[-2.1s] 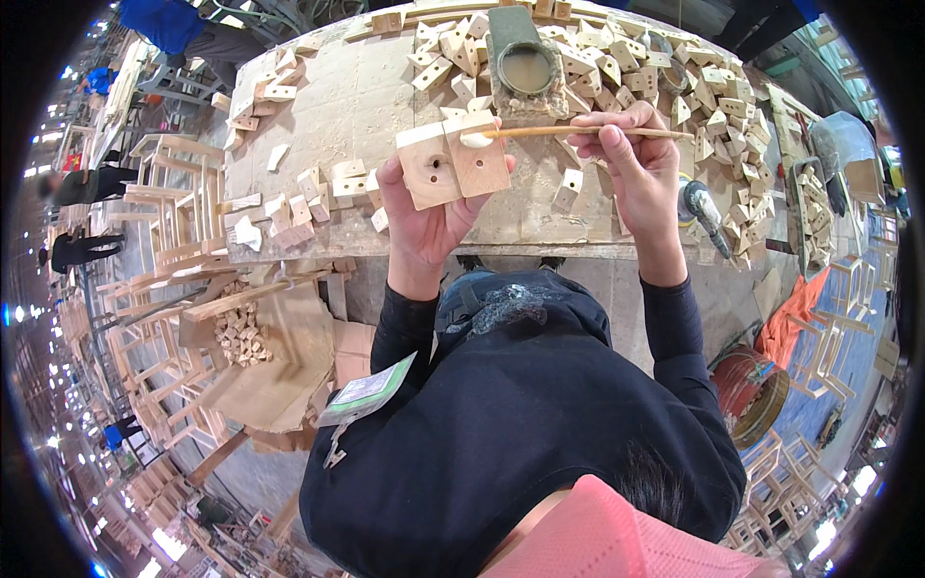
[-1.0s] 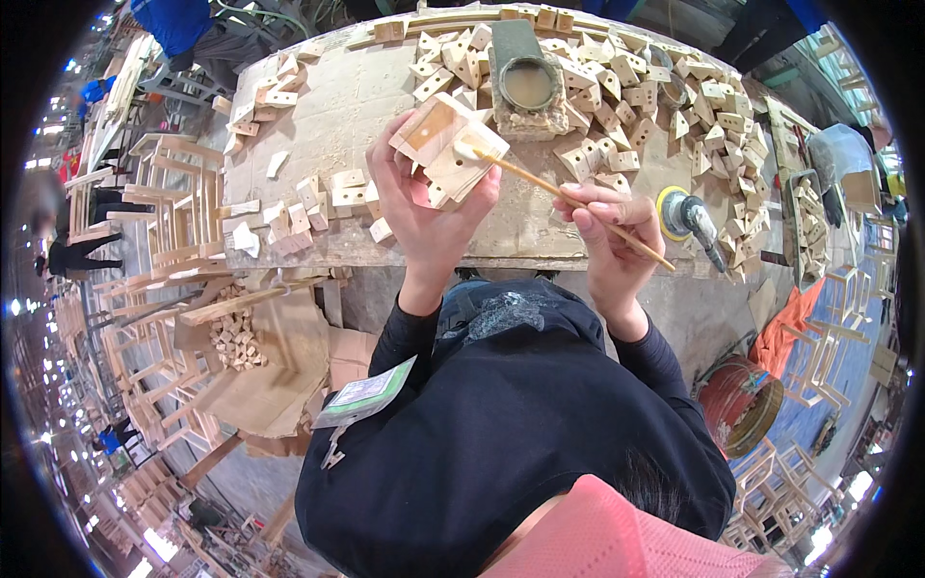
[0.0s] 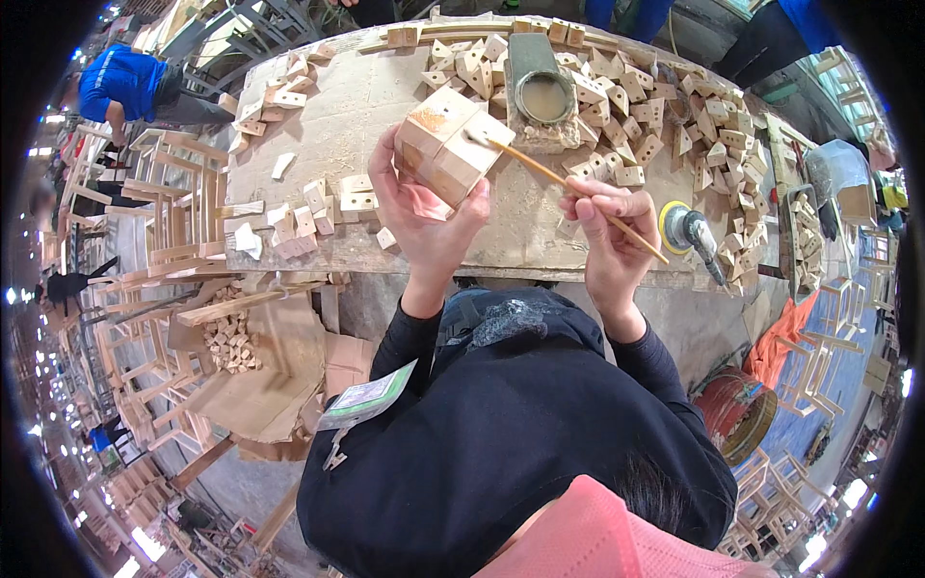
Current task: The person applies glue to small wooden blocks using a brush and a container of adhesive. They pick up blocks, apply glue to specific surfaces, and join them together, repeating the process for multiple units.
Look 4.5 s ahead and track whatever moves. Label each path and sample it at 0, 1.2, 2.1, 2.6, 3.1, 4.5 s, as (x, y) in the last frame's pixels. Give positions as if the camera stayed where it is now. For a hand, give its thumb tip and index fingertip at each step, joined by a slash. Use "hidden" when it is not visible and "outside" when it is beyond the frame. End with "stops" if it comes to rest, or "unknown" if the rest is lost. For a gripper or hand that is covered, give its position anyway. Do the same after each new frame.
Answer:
thin wooden glue brush: (572, 188) (581, 221) (451, 142) (466, 157) (579, 206) hidden
pair of drilled wooden blocks: (451, 144) (375, 38) hidden hidden (405, 32) (405, 32)
pair of drilled wooden blocks: hidden hidden (342, 119) (356, 163) (512, 204) (601, 231)
left hand: (482, 185)/(392, 128) (424, 28)/(395, 26) (321, 120)/(329, 115) (347, 182)/(346, 150) (483, 193)/(505, 161) (607, 251)/(603, 217)
right hand: (582, 208)/(601, 204) (592, 225)/(583, 218) (445, 191)/(431, 162) (434, 200)/(430, 151) (536, 217)/(552, 170) (635, 200)/(621, 179)

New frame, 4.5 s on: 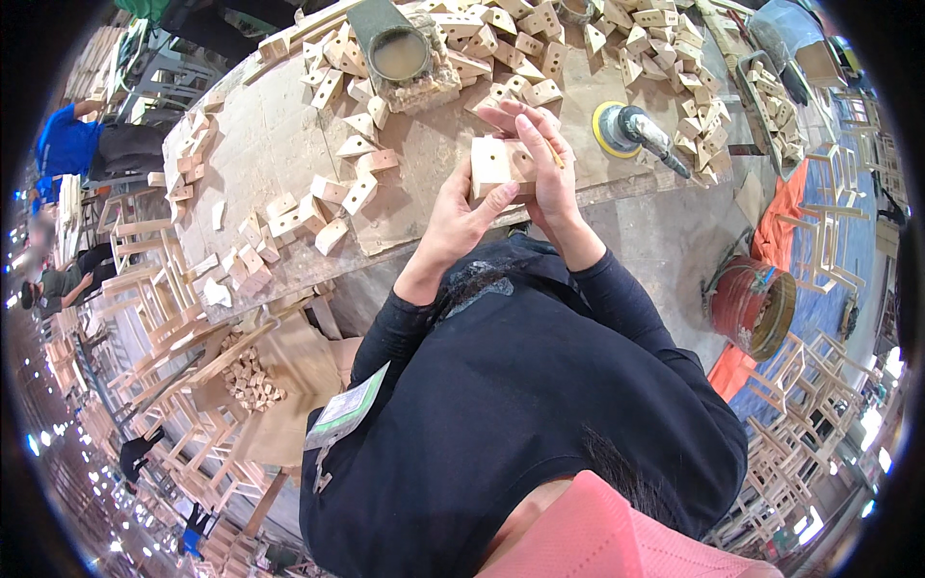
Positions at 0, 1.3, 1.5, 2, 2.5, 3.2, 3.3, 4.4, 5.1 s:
thin wooden glue brush: hidden (474, 49) (468, 51) (467, 50) (470, 51) (484, 95) (484, 97) (486, 107) (451, 176)
pair of drilled wooden blocks: (502, 166) (374, 143) (367, 148) (363, 143) (370, 136) (373, 145) (373, 146) (367, 141) (327, 132)
left hand: (514, 186)/(503, 149) (400, 150)/(349, 126) (388, 155)/(344, 135) (351, 151)/(363, 135) (325, 151)/(367, 118) (304, 168)/(372, 119) (304, 166)/(373, 117) (406, 175)/(327, 115) (378, 152)/(275, 124)
right hand: (525, 119)/(504, 103) (463, 49)/(464, 46) (452, 55)/(457, 54) (479, 44)/(475, 46) (491, 41)/(483, 46) (502, 82)/(510, 83) (503, 83)/(511, 84) (504, 97)/(517, 100) (460, 188)/(475, 177)

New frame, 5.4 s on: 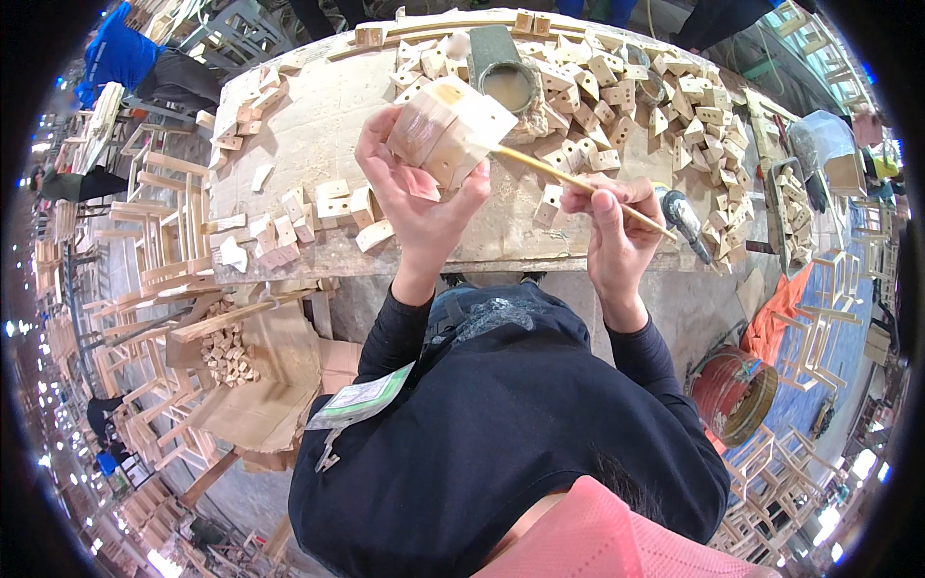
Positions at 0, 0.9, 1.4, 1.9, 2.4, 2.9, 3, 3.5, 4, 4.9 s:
thin wooden glue brush: (581, 184) (554, 113) (585, 129) (559, 114) (713, 169) (743, 214) (728, 210) (663, 209) (629, 207) (652, 204)
pair of drilled wooden blocks: (451, 131) (365, 77) (340, 44) (362, 39) stops
pair of drilled wooden blocks: (606, 223) (606, 223) (606, 223) (606, 223) (606, 223) (612, 218) (613, 218) (624, 219) (604, 214) (615, 194)
left hand: (485, 169)/(391, 104) (374, 80)/(344, 78) (358, 36)/(328, 43) (353, 57)/(337, 50) (528, 196)/(532, 181) (615, 233)/(590, 227) (613, 234)/(589, 227) (548, 208)/(532, 187) (534, 195)/(536, 169) (543, 172)/(529, 159)
right hand: (596, 198)/(605, 197) (571, 123)/(578, 130) (589, 132)/(596, 134) (564, 125)/(558, 111) (707, 168)/(705, 156) (726, 217)/(720, 210) (710, 216)/(706, 208) (643, 232)/(644, 218) (599, 229)/(612, 204) (620, 206)/(630, 184)

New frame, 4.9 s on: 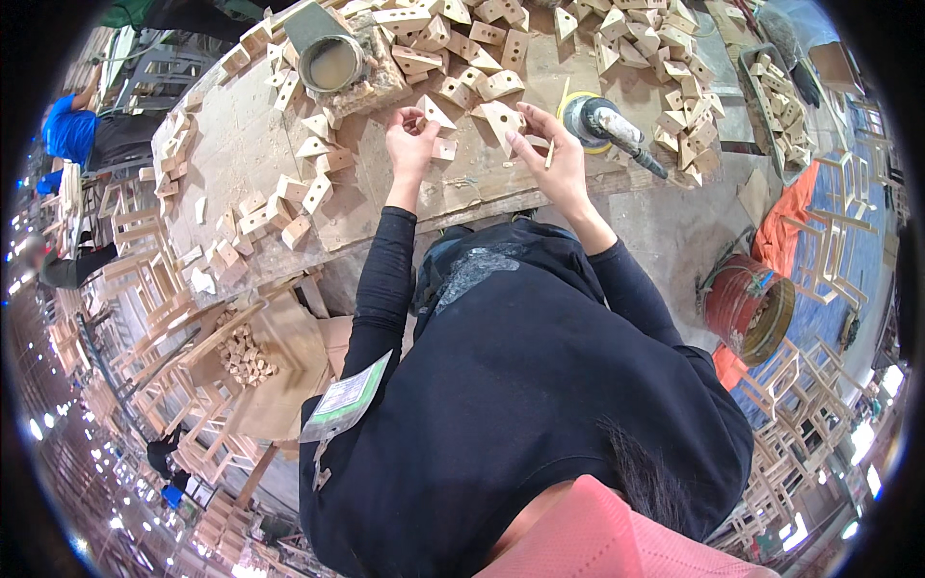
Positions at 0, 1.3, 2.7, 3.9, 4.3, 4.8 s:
thin wooden glue brush: (556, 123) (538, 117) (604, 82) (524, 120) (490, 105) (465, 99)
pair of drilled wooden blocks: (502, 124) (465, 113) (535, 163) (462, 128) (414, 124) (377, 127)
air sander with yellow pad: (601, 124) (601, 124) (586, 137) (589, 109) stops
left hand: (438, 119)/(421, 110) (433, 129)/(454, 108) (540, 187)/(530, 140) (466, 151)/(459, 112) (382, 122)/(412, 106) (349, 148)/(368, 102)
right hand: (512, 137)/(524, 106) (501, 118)/(497, 93) (579, 141)/(587, 106) (481, 134)/(481, 105) (430, 148)/(438, 112) (396, 157)/(417, 113)

